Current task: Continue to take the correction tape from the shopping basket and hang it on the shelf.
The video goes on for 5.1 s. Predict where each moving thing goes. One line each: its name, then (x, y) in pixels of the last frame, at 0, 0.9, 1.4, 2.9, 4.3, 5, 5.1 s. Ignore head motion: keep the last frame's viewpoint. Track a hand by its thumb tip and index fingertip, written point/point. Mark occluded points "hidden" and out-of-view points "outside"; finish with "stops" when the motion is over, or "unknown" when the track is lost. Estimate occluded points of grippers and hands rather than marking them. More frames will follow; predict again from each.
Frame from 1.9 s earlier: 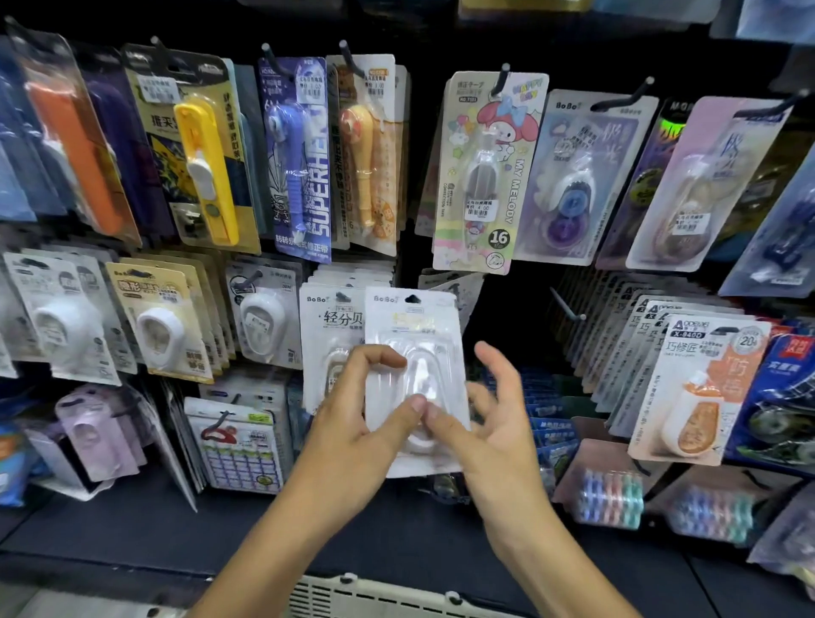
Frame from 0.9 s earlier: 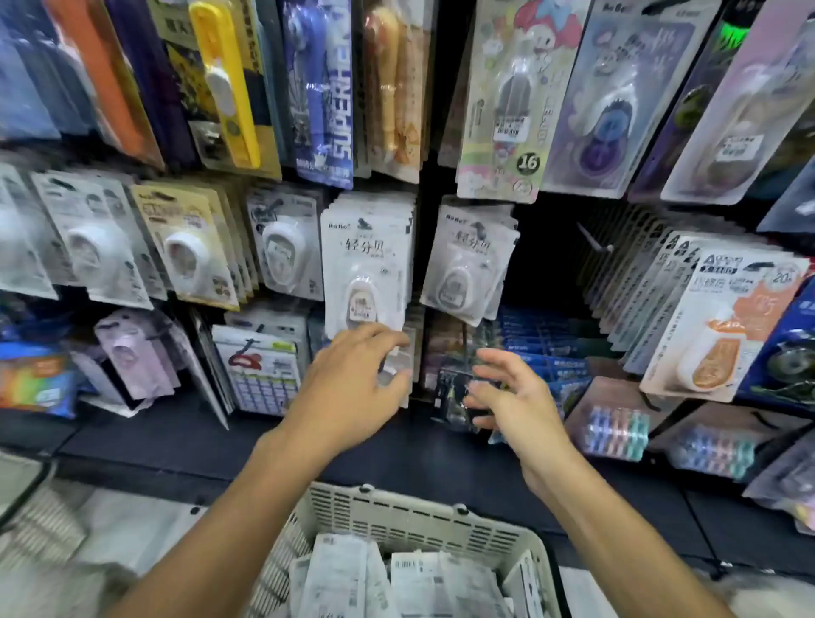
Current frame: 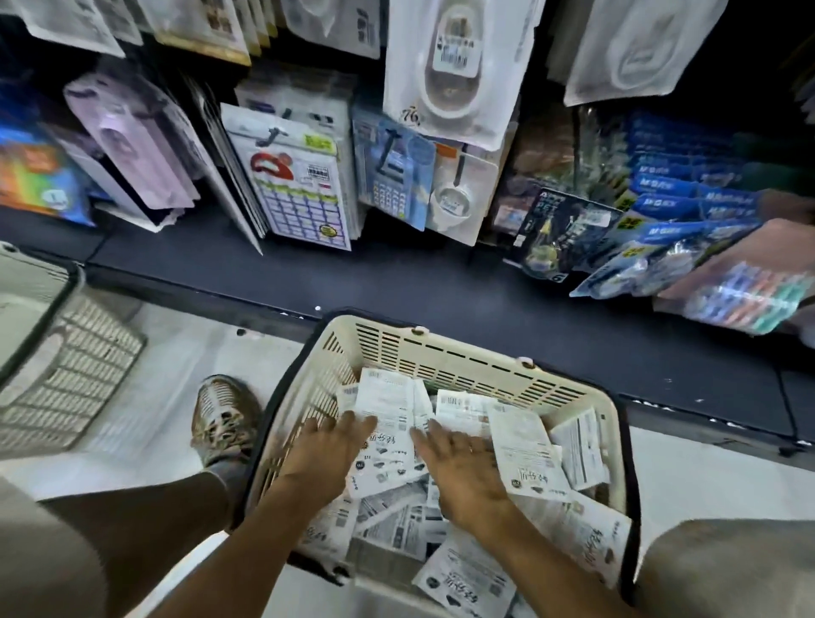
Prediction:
white correction tape pack: hidden (441, 412) (523, 349) outside hidden hidden hidden
white correction tape pack: hidden hidden hidden (497, 9) outside hidden hidden
white correction tape pack: hidden hidden hidden hidden outside (781, 9) outside
left hand: (329, 455)/(372, 405) (428, 379)/(426, 380) (526, 270)/(499, 248) outside outside outside outside
right hand: (455, 485)/(416, 422) (463, 369)/(463, 380) (548, 418)/(492, 337) outside (724, 48)/outside (813, 1)/outside (789, 13)/outside

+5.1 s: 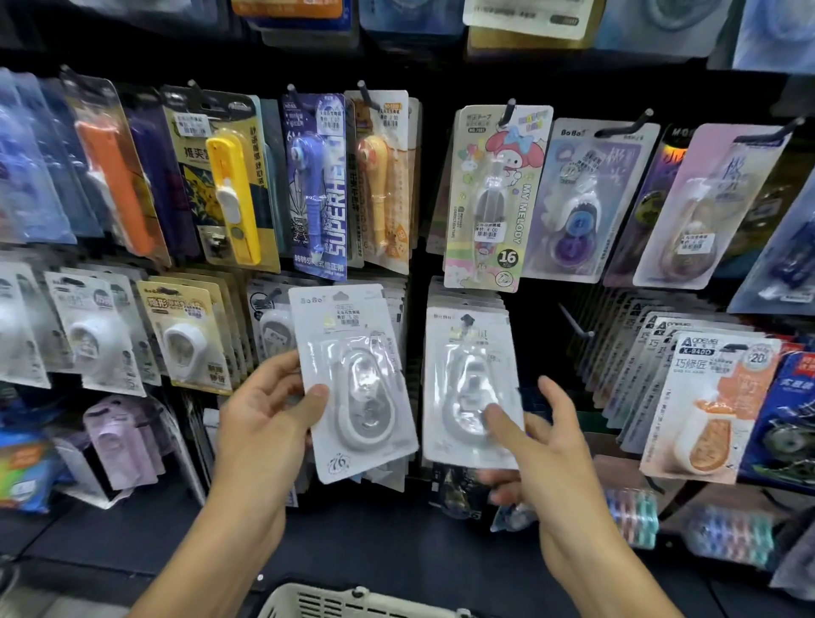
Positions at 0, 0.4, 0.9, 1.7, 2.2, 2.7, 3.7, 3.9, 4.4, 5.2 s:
white correction tape pack: (354, 381) (457, 399) (448, 452) stops
left hand: (326, 389)/(328, 356) (377, 406)/(383, 372) (383, 511)/(389, 483) outside outside outside outside outside outside (389, 517)/(414, 564)
right hand: (480, 408)/(520, 370) (456, 421)/(492, 373) (445, 602)/(434, 593) outside outside outside outside outside outside outside/(434, 579)

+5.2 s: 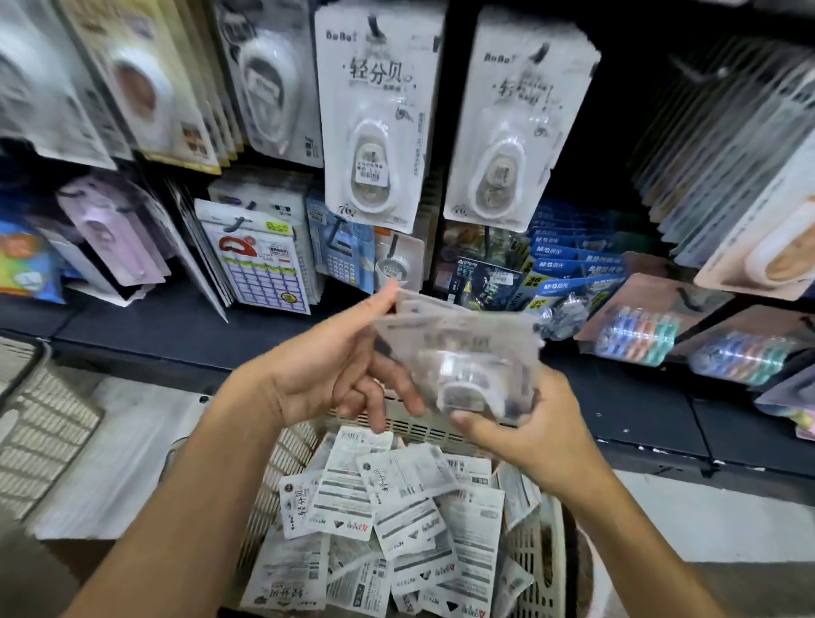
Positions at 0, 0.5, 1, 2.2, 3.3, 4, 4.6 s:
white correction tape pack: (461, 363) (545, 101) (535, 150) hidden hidden hidden hidden
white correction tape pack: hidden (447, 194) (377, 117) hidden hidden hidden hidden
white correction tape pack: hidden hidden hidden (558, 71) (527, 82) (486, 171) (486, 171)
left hand: (414, 292)/(435, 347) (473, 219)/(463, 180) (409, 124)/(371, 77) (497, 181)/(510, 132) (410, 210)/(420, 140) (296, 522)/(308, 497) (345, 502)/(333, 475)
right hand: (459, 418)/(458, 356) (544, 150)/(519, 136) (545, 201)/(591, 153) (497, 192)/(558, 121) (515, 118)/(534, 65) (441, 524)/(440, 536) (460, 541)/(490, 506)

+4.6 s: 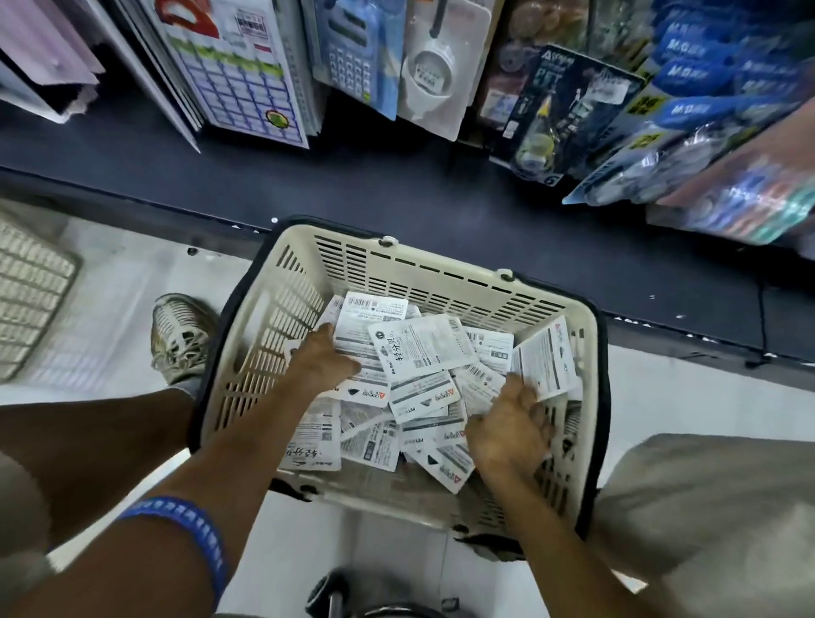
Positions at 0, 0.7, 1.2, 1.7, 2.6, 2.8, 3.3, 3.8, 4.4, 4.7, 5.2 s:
pink correction tape pack: hidden hidden hidden (412, 363) (419, 356) (433, 311) (438, 357) (422, 392) (455, 307) (628, 232) outside
purple correction tape pack: hidden hidden hidden hidden hidden hidden (371, 376) (380, 400) (395, 321) (540, 235) hidden
pink correction tape pack: hidden hidden hidden hidden hidden hidden hidden (402, 456) (361, 409) (470, 412) (783, 27)
left hand: (358, 372)/(344, 344) (367, 376)/(376, 359) (380, 386)/(397, 331) (382, 372)/(390, 298) (387, 309)/(399, 316) (405, 248)/(380, 262) (364, 295)/(372, 292) (395, 361)/(387, 373) (394, 306)/(395, 308) (544, 348)/(529, 295) unknown
right hand: (478, 415)/(514, 386) (424, 384)/(441, 377) (437, 363)/(440, 340) (445, 350)/(444, 340) (416, 371)/(449, 316) (438, 325)/(471, 256) (428, 330)/(439, 280) (409, 376)/(396, 375) (461, 268)/(441, 268) (653, 179)/(598, 193) unknown

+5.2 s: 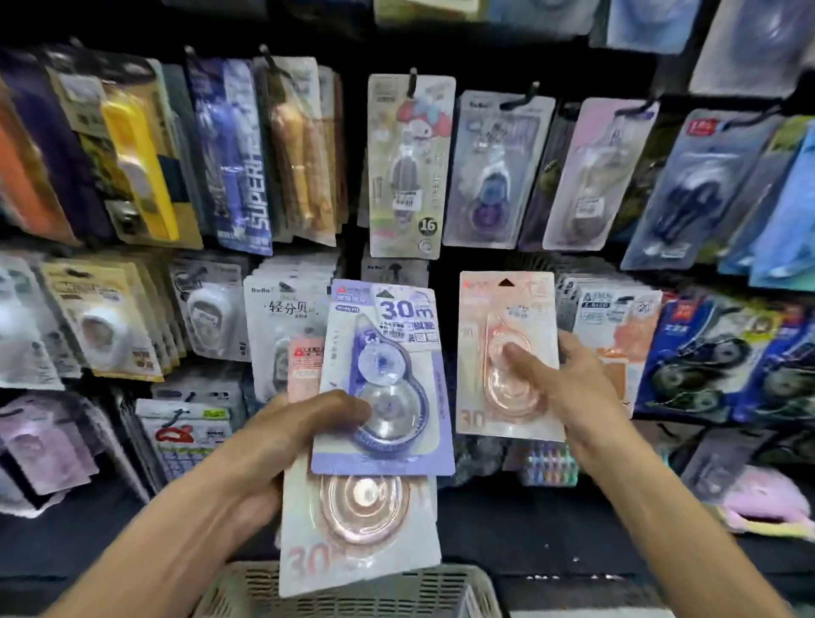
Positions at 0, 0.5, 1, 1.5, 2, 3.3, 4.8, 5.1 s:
pink correction tape pack: (509, 354) (507, 360) (488, 323) (465, 277) hidden hidden hidden hidden
purple correction tape pack: (385, 378) (407, 356) (483, 341) (483, 330) (483, 330) hidden hidden hidden
pink correction tape pack: (357, 491) (394, 464) (393, 449) (394, 433) (510, 381) (471, 282) hidden hidden
green correction tape pack: hidden hidden (380, 323) (347, 319) (398, 414) (511, 367) hidden hidden
pink correction tape pack: hidden hidden (395, 319) (388, 310) (411, 316) (360, 367) (488, 352) (488, 352)
left hand: (376, 446)/(388, 413) (391, 412)/(403, 370) (408, 432)/(408, 386) (412, 414)/(399, 369) (403, 424)/(388, 357) (370, 378)/(351, 337) outside outside
right hand: (502, 352)/(510, 336) (509, 346)/(539, 330) (505, 358)/(522, 332) (507, 393)/(524, 360) (519, 376)/(534, 356) (520, 377)/(528, 362) outside outside

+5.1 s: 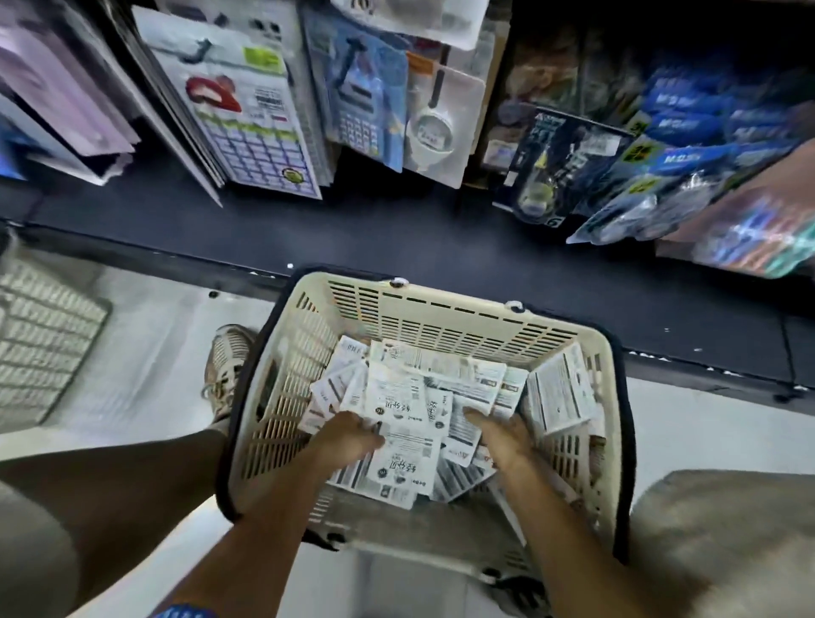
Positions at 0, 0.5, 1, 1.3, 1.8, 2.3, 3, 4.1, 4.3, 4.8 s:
light blue correction tape pack: hidden hidden hidden (542, 397) (777, 208) hidden hidden hidden hidden hidden
light blue correction tape pack: hidden hidden hidden hidden (528, 223) outside outside outside stops
white correction tape pack: (410, 440) (446, 424) (492, 409) (530, 376) outside hidden hidden outside outside outside
left hand: (380, 441)/(368, 445) (416, 416)/(418, 414) (442, 414)/(445, 337) (529, 440)/(512, 360) (725, 285)/(621, 169) unknown
right hand: (463, 414)/(485, 410) (456, 418)/(464, 407) (491, 409)/(512, 393) (572, 378)/(538, 367) outside unknown

